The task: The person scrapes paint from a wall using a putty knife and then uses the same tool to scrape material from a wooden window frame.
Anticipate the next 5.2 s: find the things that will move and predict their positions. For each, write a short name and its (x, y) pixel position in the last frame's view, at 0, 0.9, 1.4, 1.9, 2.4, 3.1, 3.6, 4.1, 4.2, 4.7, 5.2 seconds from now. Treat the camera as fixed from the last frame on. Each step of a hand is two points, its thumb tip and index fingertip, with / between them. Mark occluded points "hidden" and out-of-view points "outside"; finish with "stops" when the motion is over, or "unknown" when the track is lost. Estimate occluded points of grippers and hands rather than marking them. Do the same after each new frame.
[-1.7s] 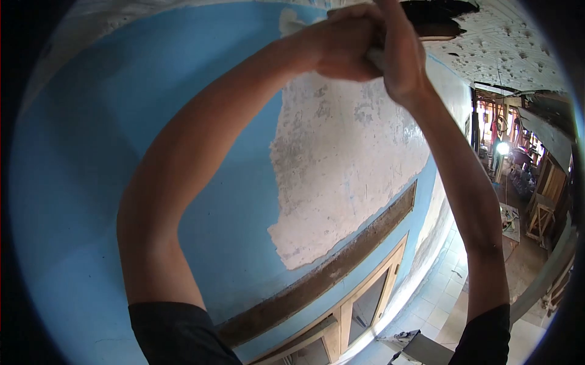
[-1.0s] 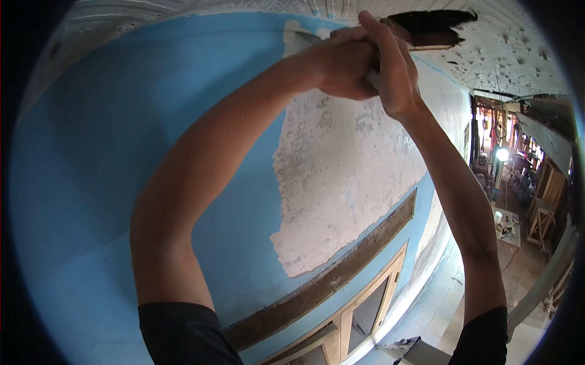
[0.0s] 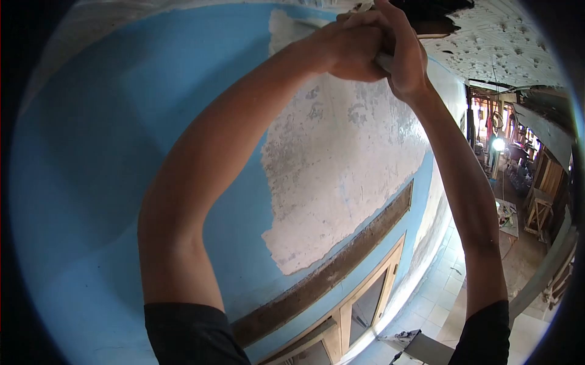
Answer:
metal putty knife: (384, 61) (319, 20) (307, 20) (303, 19) (298, 17) (298, 11) (292, 12) (296, 11) (300, 11) (309, 23) (317, 19)
left hand: (379, 69)/(382, 57) (378, 63)/(376, 51) (369, 57)/(373, 41) (364, 57)/(366, 49) (360, 55)/(363, 45) (358, 48)/(358, 37) (364, 48)/(365, 33) (350, 49)/(355, 37) (357, 48)/(364, 36) (368, 67)/(370, 52) (374, 64)/(376, 50)
right hand: (376, 15)/(348, 21) outside/(345, 17) outside/(331, 22) outside/(331, 21) outside/(330, 13) outside/(326, 10) outside/(323, 5) outside/(321, 13) outside/(329, 8) outside/(337, 22) outside/(347, 18)

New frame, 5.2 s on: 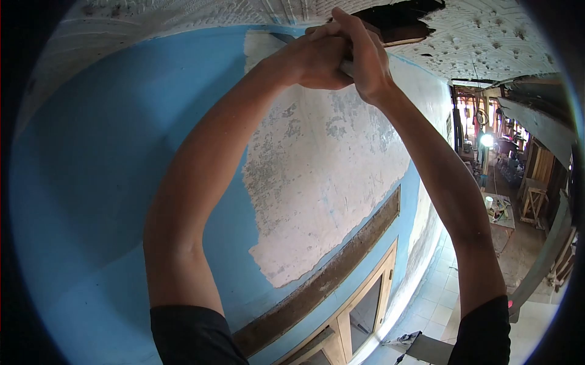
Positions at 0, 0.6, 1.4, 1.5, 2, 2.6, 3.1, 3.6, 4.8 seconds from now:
metal putty knife: (288, 39) (294, 40) (300, 40) (297, 38) (277, 38) (277, 39) (283, 37) (297, 37) (313, 40)
left hand: (347, 77)/(349, 63) (358, 71)/(358, 58) (354, 81)/(354, 65) (349, 81)/(350, 65) (338, 71)/(339, 60) (345, 68)/(346, 54) (345, 73)/(347, 58) (355, 73)/(357, 59) (367, 75)/(369, 59)
right hand: (342, 11)/(315, 36) (352, 11)/(324, 36) (353, 22)/(328, 40) (342, 26)/(320, 42) (331, 6)/(305, 36) outside/(306, 31) (340, 3)/(311, 29) (358, 13)/(328, 32) (369, 25)/(344, 28)

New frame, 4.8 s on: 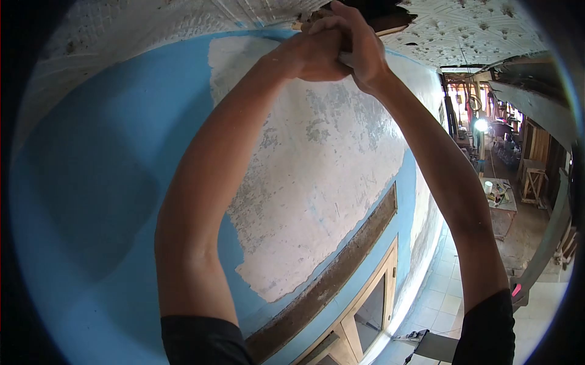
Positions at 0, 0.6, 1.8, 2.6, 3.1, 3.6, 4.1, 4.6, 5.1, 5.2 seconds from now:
metal putty knife: (280, 40) (289, 44) (298, 41) (326, 117) (308, 88) (278, 39) (282, 44) (287, 42) (293, 44) (296, 40)
left hand: (345, 71)/(346, 53) (347, 74)/(348, 59) (356, 67)/(361, 53) (360, 156)/(359, 152) (349, 135)/(356, 124) (331, 78)/(332, 65) (337, 74)/(337, 65) (342, 66)/(341, 58) (346, 71)/(347, 63) (349, 69)/(350, 60)
right hand: (336, 15)/(311, 22) (342, 18)/(319, 41) (353, 7)/(329, 27) (371, 123)/(356, 135) (329, 120)/(326, 95) (312, 27)/(300, 41) (330, 19)/(306, 39) (327, 16)/(310, 37) (341, 23)/(320, 38) (344, 21)/(325, 36)

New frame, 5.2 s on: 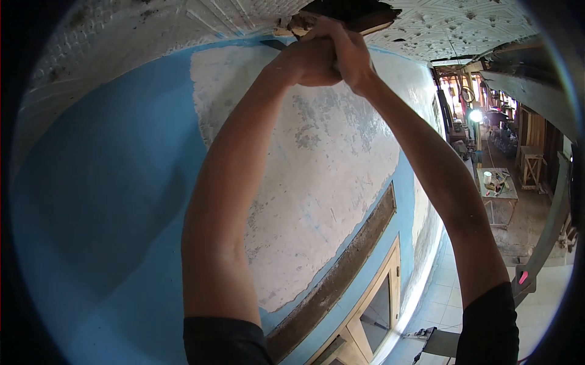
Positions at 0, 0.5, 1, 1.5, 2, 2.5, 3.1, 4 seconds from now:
metal putty knife: (278, 46) (282, 47) (287, 48) (291, 47) (296, 49) (293, 50) (285, 51) (276, 48)
right hand: (324, 23)/(306, 40) (333, 18)/(310, 37) (333, 24)/(316, 44) (337, 23)/(320, 40) (341, 27)/(322, 43) (340, 23)/(319, 40) (328, 22)/(309, 41) (320, 9)/(306, 36)

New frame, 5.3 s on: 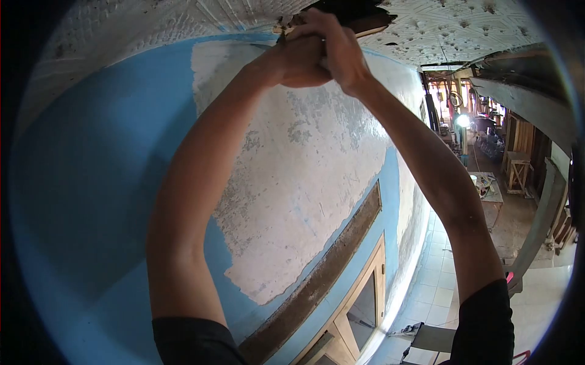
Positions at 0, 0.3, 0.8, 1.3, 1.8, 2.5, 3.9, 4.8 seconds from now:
metal putty knife: (267, 47) (268, 45) (279, 49) (275, 71) (255, 239) (215, 348) hidden (176, 340)
left hand: (325, 67)/(327, 59) (327, 70)/(328, 64) (328, 77)/(328, 69) (307, 113)/(311, 101) (275, 298)/(277, 291) outside outside outside
right hand: (319, 13)/(296, 32) (316, 20)/(296, 39) (318, 31)/(305, 46) (314, 73)/(298, 80) (315, 292)/(308, 260) (374, 351)/(371, 349) (407, 362)/(413, 357) outside/(405, 364)

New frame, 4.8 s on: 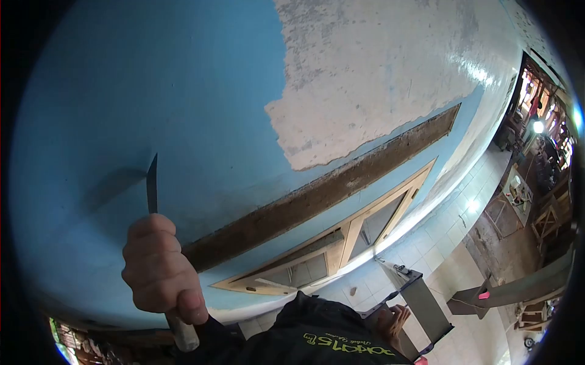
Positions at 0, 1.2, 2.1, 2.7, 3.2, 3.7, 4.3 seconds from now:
metal putty knife: (153, 205) (162, 213) (169, 215) (172, 211) (164, 249) (165, 231) (173, 215)
left hand: (205, 304)/(183, 292) (186, 297)/(174, 285) (198, 297)/(186, 286) (207, 310)/(189, 295) (203, 328)/(183, 313) (195, 317)/(183, 305) (209, 291)/(192, 289)

